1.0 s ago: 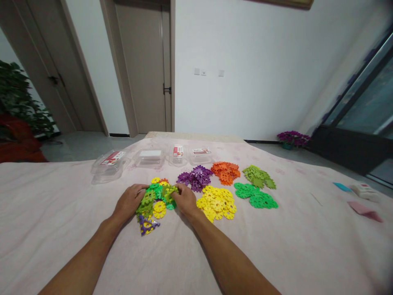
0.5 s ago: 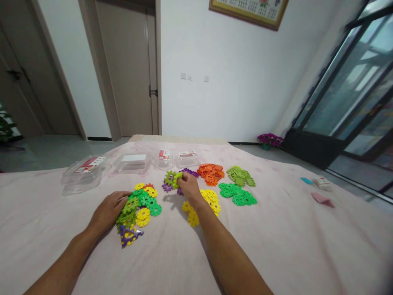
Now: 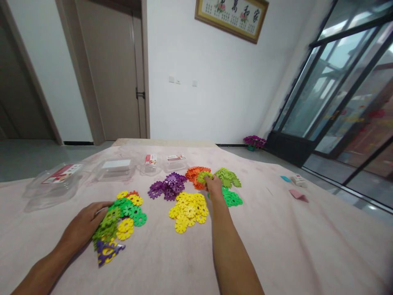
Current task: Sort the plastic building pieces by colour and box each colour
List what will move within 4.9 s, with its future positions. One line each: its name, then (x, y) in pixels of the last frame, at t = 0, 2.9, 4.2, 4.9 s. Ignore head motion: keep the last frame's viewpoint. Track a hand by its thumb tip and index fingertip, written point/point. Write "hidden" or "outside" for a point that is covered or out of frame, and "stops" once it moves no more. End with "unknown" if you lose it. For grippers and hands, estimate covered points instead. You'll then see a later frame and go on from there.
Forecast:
lime green oval link: hidden (245, 200) (241, 189) (241, 189)
right hand: (204, 177)/(206, 178) (251, 206)/(247, 200) (161, 201)/(155, 200) (135, 217)/(139, 211)

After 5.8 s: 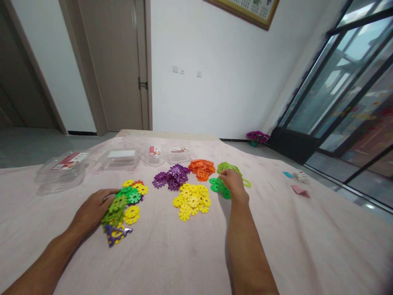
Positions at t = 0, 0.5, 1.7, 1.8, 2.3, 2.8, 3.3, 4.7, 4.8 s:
green flower disc: hidden hidden (182, 179) (197, 177) hidden hidden hidden hidden hidden
lime green toothed piece: hidden hidden (114, 219) (114, 219) (114, 219) (114, 219) (109, 222) (130, 198) (135, 197)
right hand: (220, 177)/(220, 177) (171, 186)/(167, 186) (183, 176)/(180, 176) (197, 174)/(195, 175) (213, 173)/(210, 173) (122, 228)/(112, 214) (113, 231)/(110, 222) (136, 198)/(132, 196) (141, 193)/(138, 190)

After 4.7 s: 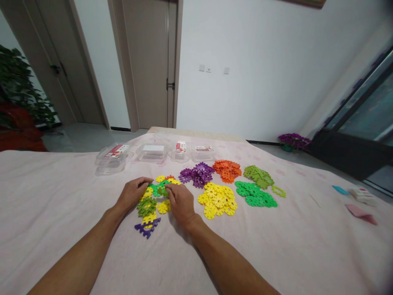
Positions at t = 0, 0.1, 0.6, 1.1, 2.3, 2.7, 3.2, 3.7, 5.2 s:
lime green toothed piece: (162, 189) (167, 189) (228, 168) hidden hidden hidden hidden hidden hidden
lime green toothed frame: (147, 206) (147, 206) (147, 206) (147, 206) (152, 201) (193, 171) (254, 168) hidden hidden
lime green square window piece: hidden hidden hidden hidden hidden (150, 207) (150, 207) (150, 207) (169, 186)
right hand: (168, 190)/(164, 188) (172, 186)/(169, 183) (234, 169)/(232, 165) unknown

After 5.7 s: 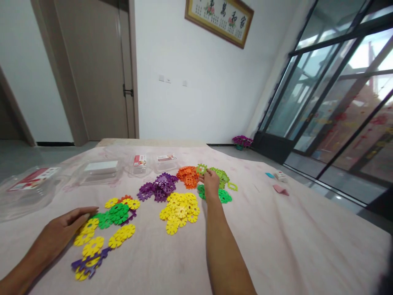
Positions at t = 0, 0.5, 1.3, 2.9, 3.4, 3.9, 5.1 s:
bunch of green flower discs: (119, 213) (119, 213) (117, 213) (209, 191) hidden hidden hidden
right hand: (205, 173)/(204, 170) (191, 173)/(193, 170) (118, 224)/(116, 205) (213, 184)/(211, 182) (217, 182)/(221, 175) (226, 175)/(223, 171) (108, 226)/(108, 213)

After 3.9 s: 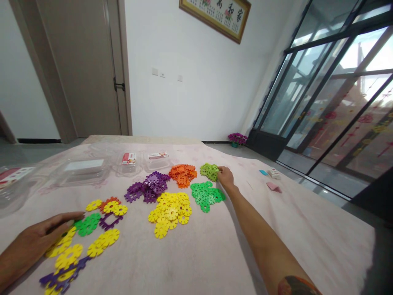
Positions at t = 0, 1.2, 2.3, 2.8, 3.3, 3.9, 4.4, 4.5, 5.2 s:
green flower disc: (88, 225) (91, 223) (163, 179) hidden hidden hidden hidden hidden hidden
yellow flower disc: (120, 210) (120, 210) (120, 210) (120, 210) (120, 210) (122, 201) hidden hidden hidden
yellow flower disc: (112, 207) (112, 207) (112, 207) (112, 207) (112, 207) (112, 207) (108, 206) (109, 206) (150, 198)
left hand: (72, 220)/(80, 217) (64, 217)/(73, 211) (64, 219)/(70, 214) (63, 219)/(70, 214) (64, 218)/(72, 213) stops
right hand: (219, 173)/(217, 169) (87, 233)/(87, 218) (165, 180)/(163, 178) (199, 166)/(203, 161) (132, 202)/(130, 204) (127, 199)/(122, 194) (110, 211)/(111, 205) (110, 211)/(112, 203) (152, 200)/(149, 199)

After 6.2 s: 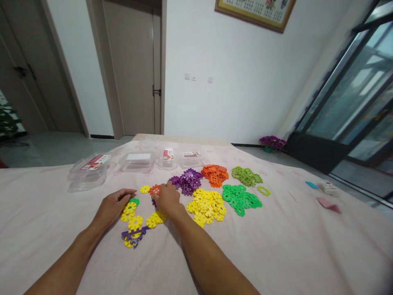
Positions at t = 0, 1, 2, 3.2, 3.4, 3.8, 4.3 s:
orange flower disc: (155, 190) (189, 175) (215, 176) hidden hidden hidden hidden
purple square toothed frame: (155, 201) hidden (153, 199) (152, 199) (160, 193) (194, 175) (189, 176)
yellow flower disc: (145, 189) (145, 189) (145, 189) (145, 189) (145, 189) (145, 189) (160, 201)
left hand: (133, 194)/(136, 193) (132, 195)/(136, 193) (144, 194)/(144, 187) (122, 194)/(124, 189) (122, 195)/(123, 189) (132, 196)/(133, 186) (149, 202)/(158, 199)
right hand: (154, 195)/(161, 189) (191, 173)/(193, 175) (212, 173)/(215, 170) (158, 201)/(159, 200) (165, 194)/(164, 193) (194, 179)/(196, 168) (169, 199)/(163, 192)

